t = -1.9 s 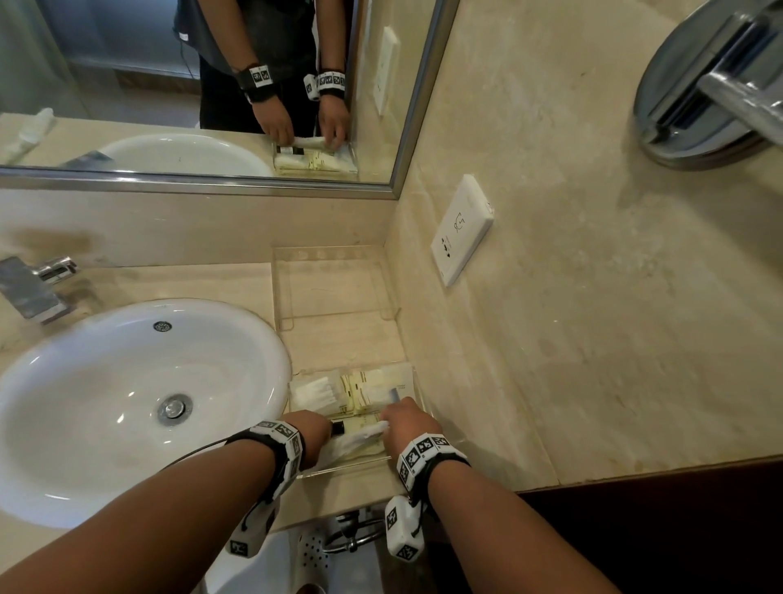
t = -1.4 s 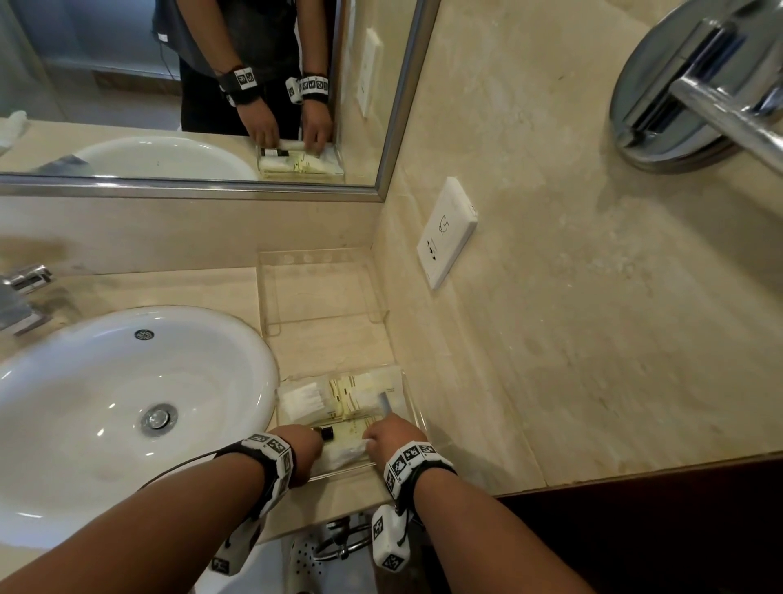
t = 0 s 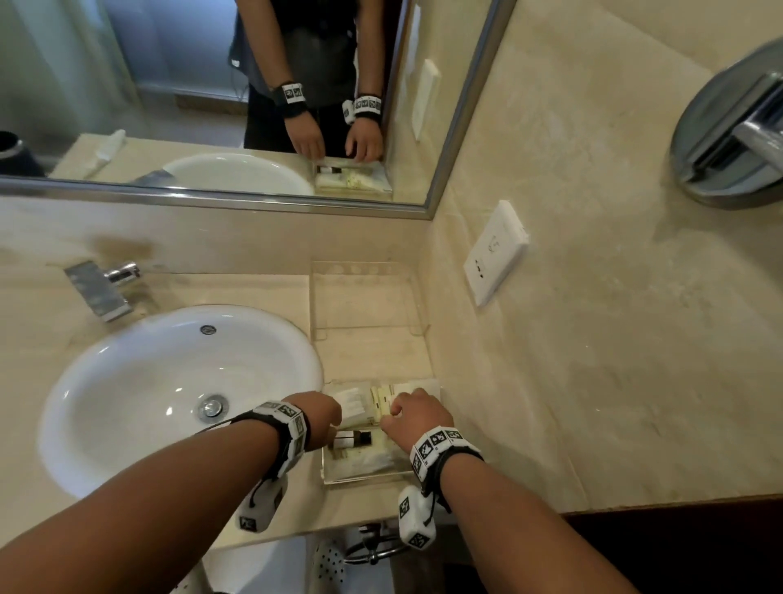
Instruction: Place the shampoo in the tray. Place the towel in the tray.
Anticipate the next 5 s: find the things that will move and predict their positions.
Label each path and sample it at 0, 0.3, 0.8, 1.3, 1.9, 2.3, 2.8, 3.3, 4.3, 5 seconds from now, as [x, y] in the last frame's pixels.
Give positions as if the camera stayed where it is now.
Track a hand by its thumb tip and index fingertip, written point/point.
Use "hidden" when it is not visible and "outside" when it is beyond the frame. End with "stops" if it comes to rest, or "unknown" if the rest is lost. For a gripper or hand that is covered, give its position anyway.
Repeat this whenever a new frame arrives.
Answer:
long white wrapped packet: hidden outside outside outside outside outside outside outside [259, 393] [372, 437]
left hand: [334, 427]/[337, 417] [274, 395]/[281, 384] [72, 411]/[85, 402] outside outside outside outside outside [211, 404]/[211, 405] [335, 436]/[330, 432]
right hand: [385, 418]/[393, 416] [321, 383]/[330, 380] [152, 372]/[163, 359] outside outside outside outside [42, 384]/[43, 378] [313, 384]/[305, 386] [419, 432]/[413, 422]

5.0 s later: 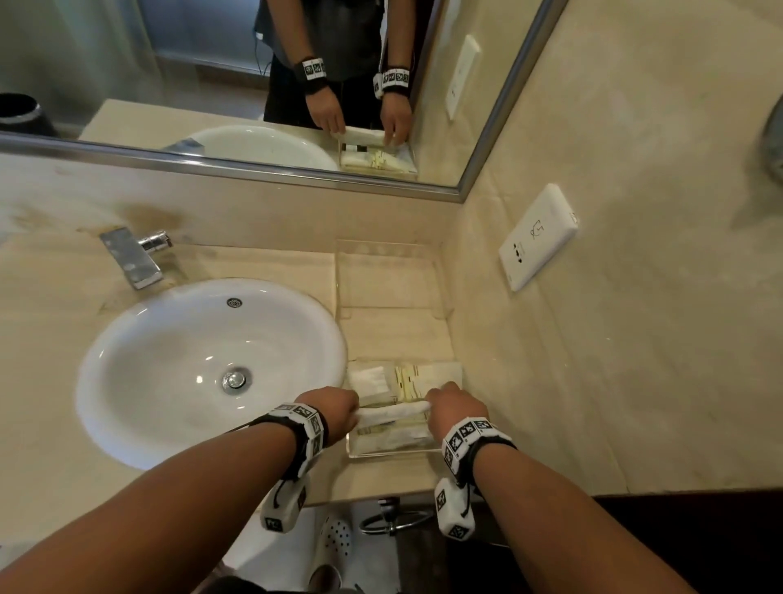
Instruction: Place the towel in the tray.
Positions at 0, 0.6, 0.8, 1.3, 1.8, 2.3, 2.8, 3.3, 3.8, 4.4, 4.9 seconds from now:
left hand: [355, 409]/[350, 406] [352, 423]/[358, 407] [357, 417]/[359, 410] [354, 425]/[355, 427] [392, 404]/[383, 368] [402, 419]/[390, 390] [400, 423]/[388, 390] [407, 433]/[394, 389] stops
right hand: [438, 410]/[431, 401] [438, 422]/[435, 396] [437, 422]/[436, 397] [443, 429]/[435, 407] [416, 394]/[417, 366] [404, 399]/[401, 377] [400, 403]/[399, 380] [401, 404]/[399, 380] [401, 404]/[400, 380] [400, 405]/[402, 377] [406, 397]/[407, 371]

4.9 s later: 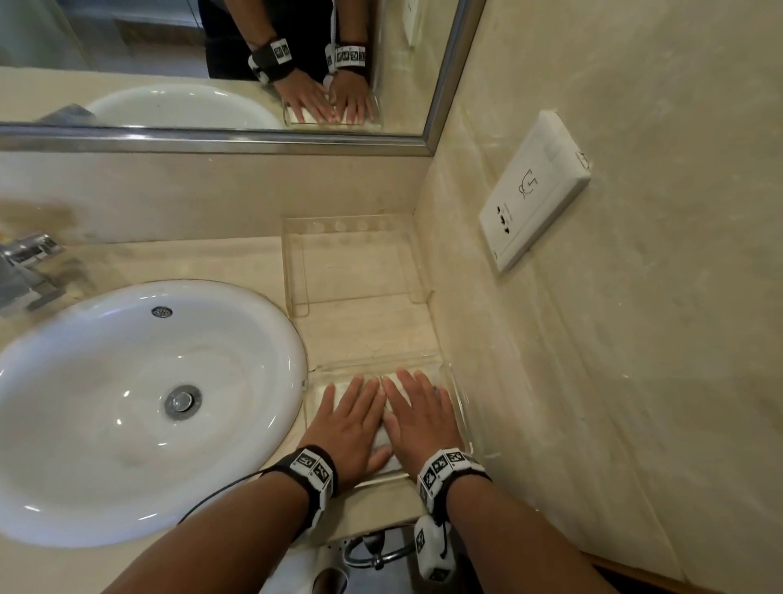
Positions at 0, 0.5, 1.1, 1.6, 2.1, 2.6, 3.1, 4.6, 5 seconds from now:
clear plastic tray: [380, 424] [380, 424] [375, 426] [379, 425] [379, 422] [367, 387] [366, 363] [363, 342] [363, 342]
left hand: [390, 448]/[375, 401] [384, 450]/[370, 404] [321, 429]/[314, 399] [316, 437]/[313, 423] [313, 436]/[314, 408] [303, 396]/[301, 373] [304, 368]/[306, 337] [306, 344]/[303, 335] [304, 342]/[303, 333]
right hand: [387, 413]/[387, 377] [383, 419]/[389, 378] [428, 441]/[426, 435] [436, 460]/[441, 462] [435, 481]/[432, 486] [425, 436]/[414, 439] [413, 405]/[410, 413] [407, 371]/[404, 376] [409, 373]/[403, 376]

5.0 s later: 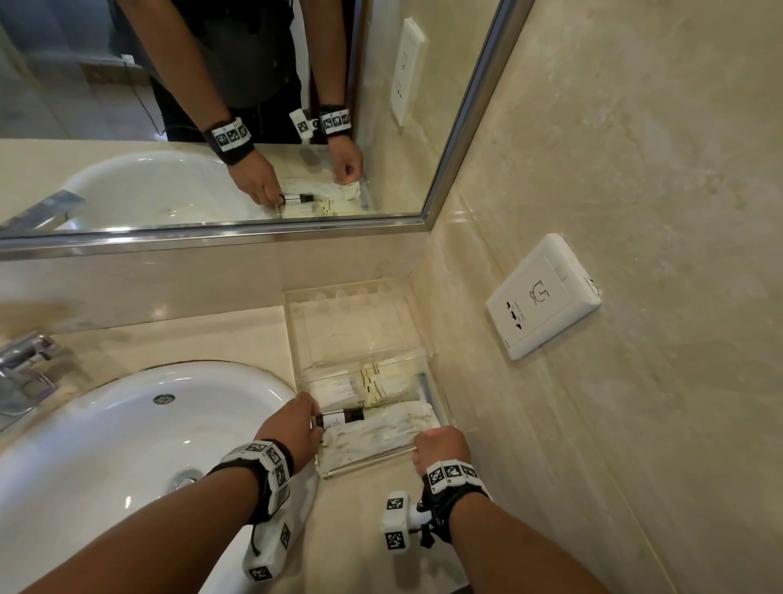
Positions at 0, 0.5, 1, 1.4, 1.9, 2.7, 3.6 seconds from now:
clear plastic tray: [373, 413] [368, 403] [370, 397] [368, 391] [365, 381] [359, 357] [355, 342]
left hand: [317, 423]/[315, 414] [313, 412]/[309, 405] [317, 411]/[311, 407] [316, 403]/[309, 402] [312, 399]/[305, 403] [318, 410]/[302, 393] [308, 387]/[294, 375]
right hand: [420, 441]/[413, 442] [418, 430]/[414, 434] [424, 433]/[416, 435] [413, 417]/[412, 419] [409, 408]/[404, 412] [399, 385]/[394, 385] [397, 373]/[392, 369]

